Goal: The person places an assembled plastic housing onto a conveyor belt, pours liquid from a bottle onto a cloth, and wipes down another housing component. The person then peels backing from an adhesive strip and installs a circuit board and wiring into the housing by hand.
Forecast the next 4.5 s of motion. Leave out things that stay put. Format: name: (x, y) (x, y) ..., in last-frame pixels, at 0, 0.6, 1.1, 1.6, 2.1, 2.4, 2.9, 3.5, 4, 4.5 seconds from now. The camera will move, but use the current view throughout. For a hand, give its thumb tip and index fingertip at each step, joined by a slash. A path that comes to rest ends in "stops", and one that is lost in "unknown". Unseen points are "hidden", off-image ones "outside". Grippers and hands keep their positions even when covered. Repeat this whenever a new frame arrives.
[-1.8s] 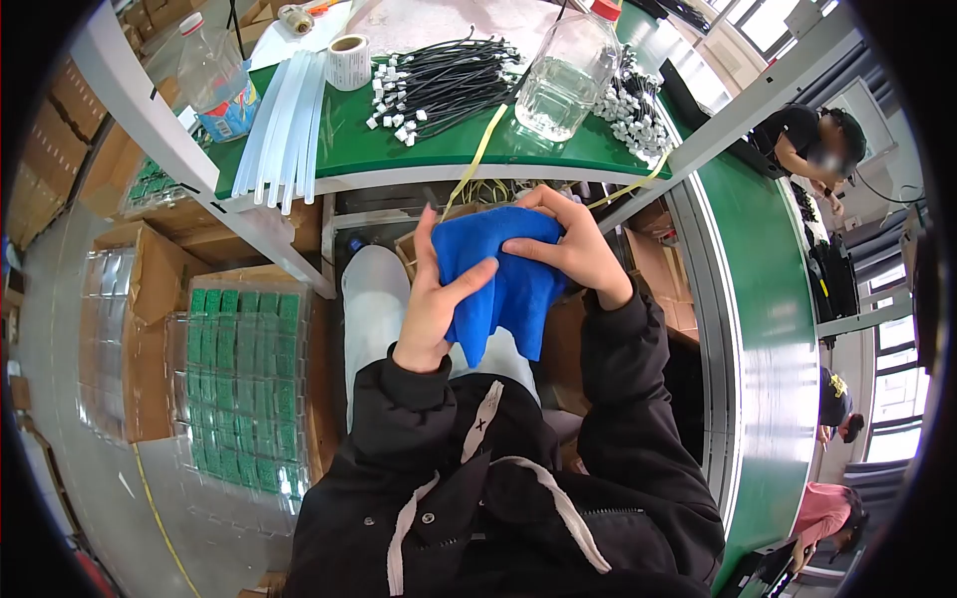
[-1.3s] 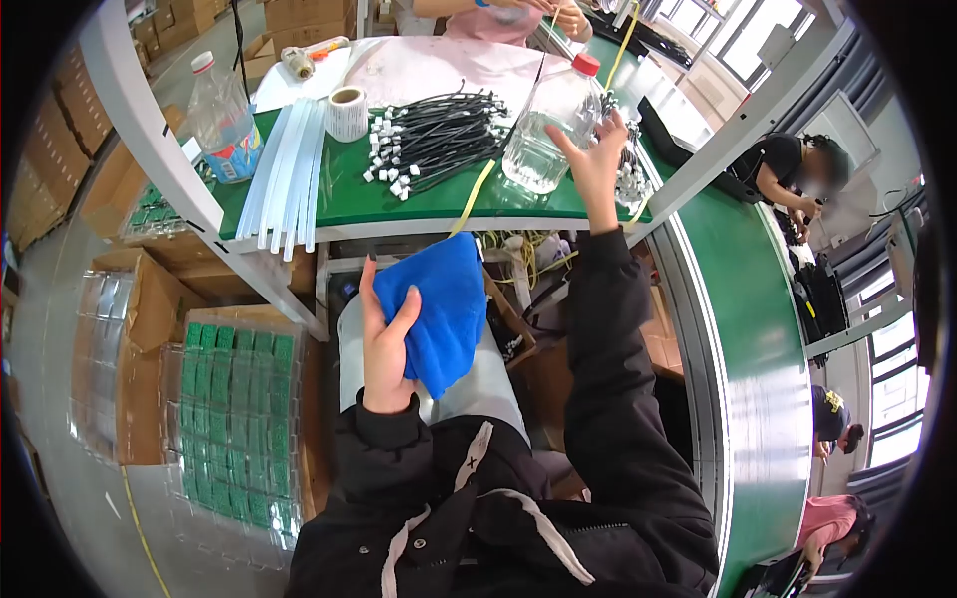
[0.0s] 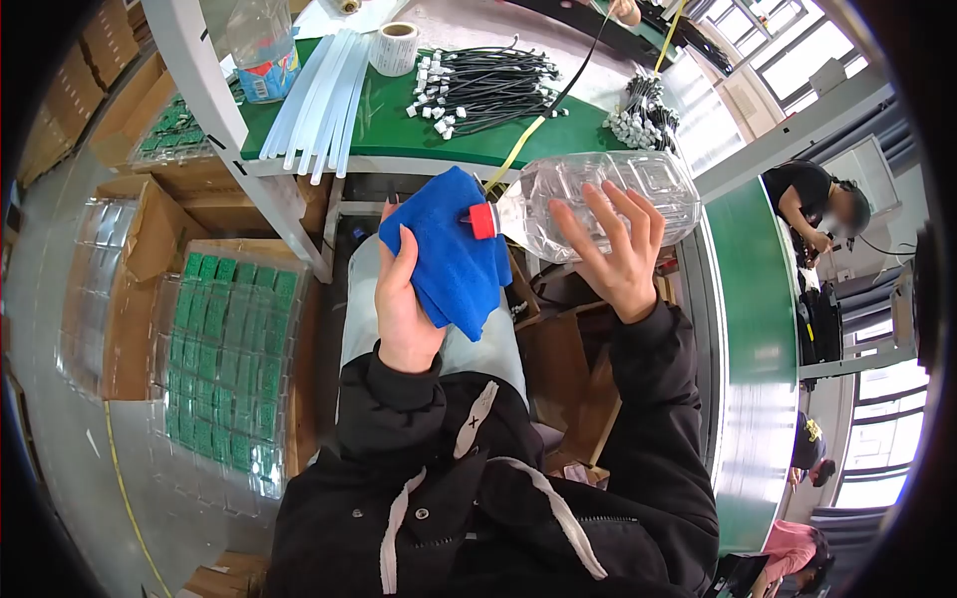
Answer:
blue cloth: (453, 251) (458, 252) (462, 254) (452, 251) (462, 249) (487, 265) (502, 269) (515, 261) (541, 278) (540, 279)
clear square bottle with red cap: (595, 205) (605, 213) (571, 213) (641, 117) (620, 105) stops
small black adhesive strip: (393, 196) (396, 189) (398, 184) (389, 175) (401, 171) (424, 172) (400, 174) (442, 173) (415, 166) (422, 168)
right hand: (579, 222)/(550, 203) (579, 226)/(562, 223) (566, 230)/(601, 179) (637, 104)/(687, 109) (634, 126)/(675, 125) (525, 242)/(502, 209) (531, 247)/(517, 227) (536, 247)/(523, 226) (586, 262)/(566, 236) (585, 263)/(564, 238)

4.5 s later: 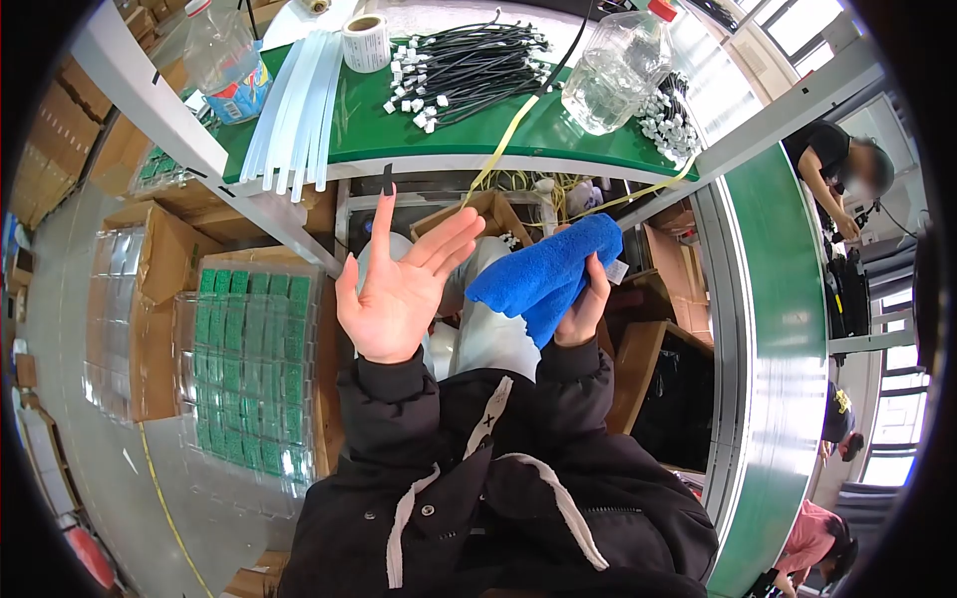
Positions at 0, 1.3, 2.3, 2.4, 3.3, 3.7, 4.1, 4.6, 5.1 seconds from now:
blue cloth: (544, 275) (544, 277) (530, 274) (526, 273) (519, 278) (514, 280) (514, 279) (514, 278) (536, 289)
small black adhesive strip: (387, 179) (417, 183) (472, 193) (470, 196) (469, 200) hidden hidden hidden hidden
left hand: (349, 262)/(398, 184) (412, 273)/(411, 188) (508, 291)/(471, 209) (510, 288)/(469, 205) (502, 285)/(465, 213) (499, 287)/(463, 216) (498, 283)/(455, 213) (494, 283)/(444, 207) unknown
right hand: (592, 256)/(569, 228) (589, 258)/(570, 234) (575, 246)/(540, 222) (567, 247)/(538, 223) (564, 242)/(541, 232) (558, 241)/(537, 233) (558, 239)/(539, 233) (558, 239)/(534, 231) (579, 252)/(558, 243)

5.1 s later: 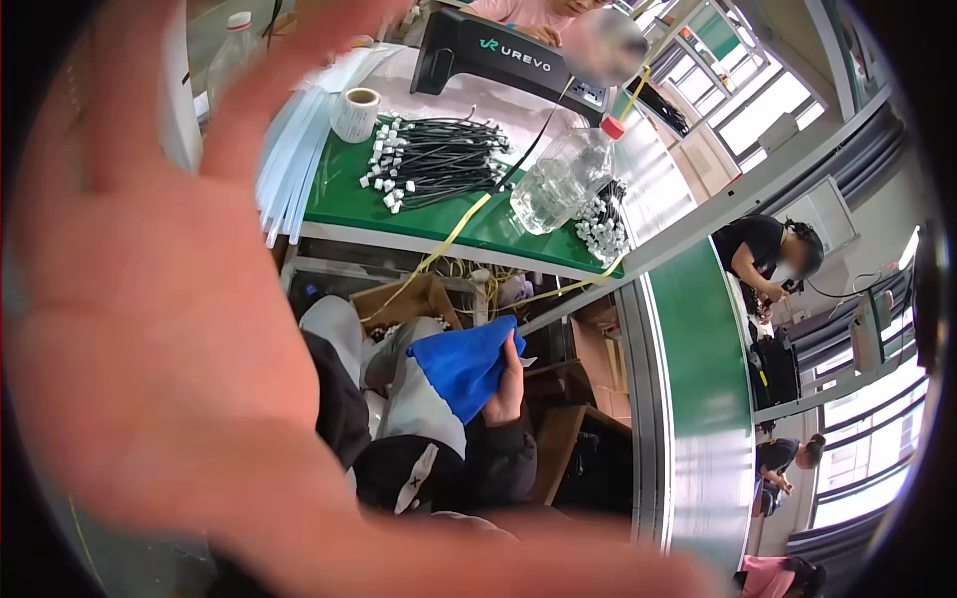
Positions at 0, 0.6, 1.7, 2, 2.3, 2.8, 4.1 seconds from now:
blue cloth: (467, 363) (476, 371) (464, 367) (436, 372) (411, 375) (453, 390) outside
right hand: (508, 334)/(490, 325) (519, 343)/(501, 333) (509, 340)/(492, 334) (468, 347)/(453, 344) (437, 344)/(413, 342) (484, 371)/(455, 360) outside

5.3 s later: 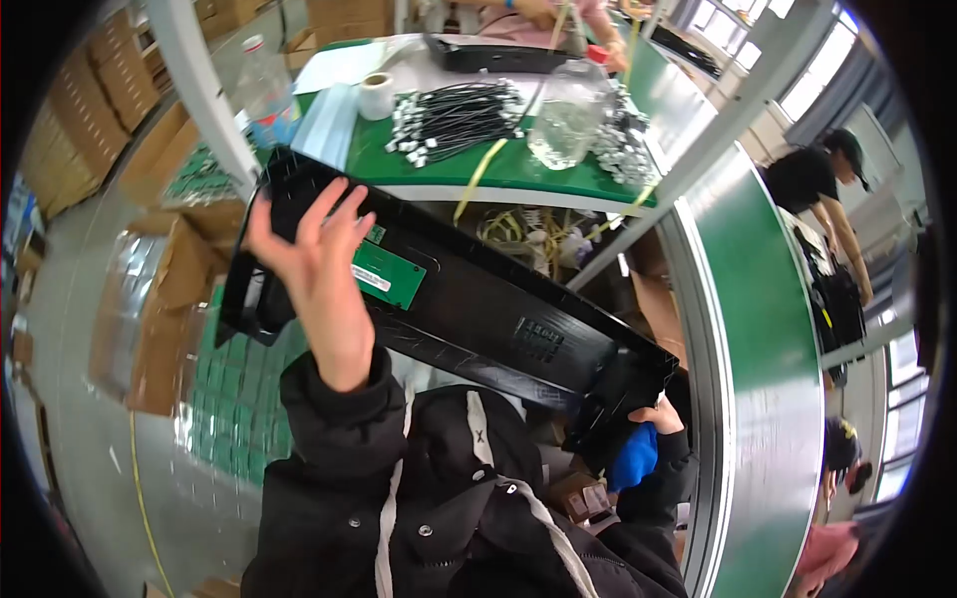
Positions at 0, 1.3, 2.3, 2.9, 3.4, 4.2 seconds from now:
blue cloth: (634, 456) (565, 339) (540, 351) (591, 279) (531, 171) (517, 172)
black plastic housing with circuit board: (449, 306) (412, 362) (411, 361) (446, 319) (422, 344) (387, 345)
small black adhesive strip: hidden (285, 309) (254, 326) (268, 313) (277, 295) (277, 300)
left hand: (342, 209)/(273, 186) (329, 406)/(286, 321) (333, 400)/(260, 329) (313, 365)/(267, 321) (301, 346)/(284, 302) (299, 357)/(272, 310)
right hand: (634, 419)/(623, 382) (584, 351)/(591, 302) (530, 379)/(530, 368) (628, 263)/(631, 255) (550, 167)/(573, 169) (538, 182)/(579, 176)

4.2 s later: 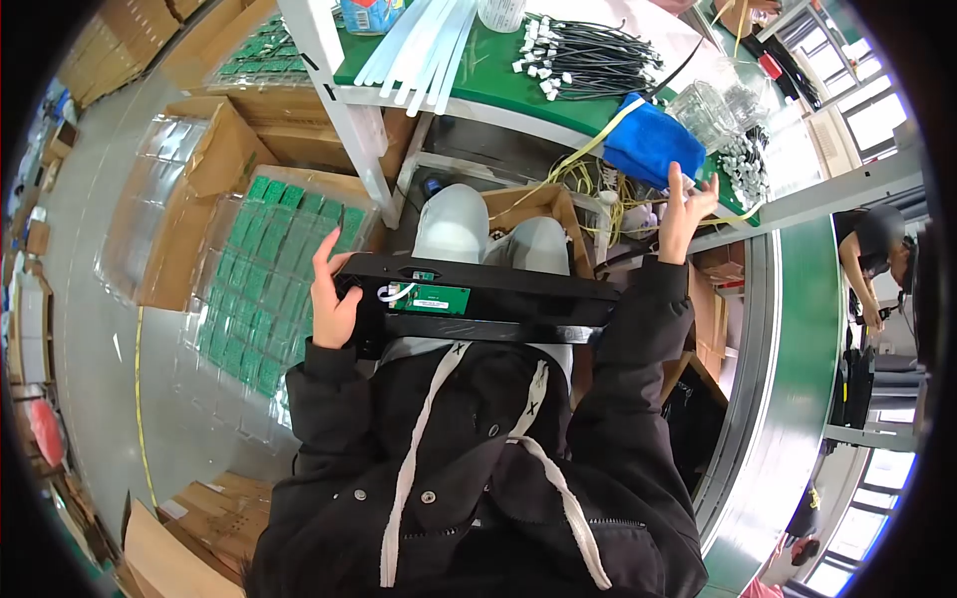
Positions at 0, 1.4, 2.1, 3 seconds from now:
black plastic housing with circuit board: (476, 303) (489, 296) (499, 290) (505, 308)
left hand: (355, 289)/(332, 229) (366, 259)/(358, 204) (405, 308)/(401, 272) (413, 293)/(419, 265)
right hand: (675, 165)/(710, 174) (410, 264)/(402, 247) (414, 263)/(402, 226) (429, 251)/(416, 185)

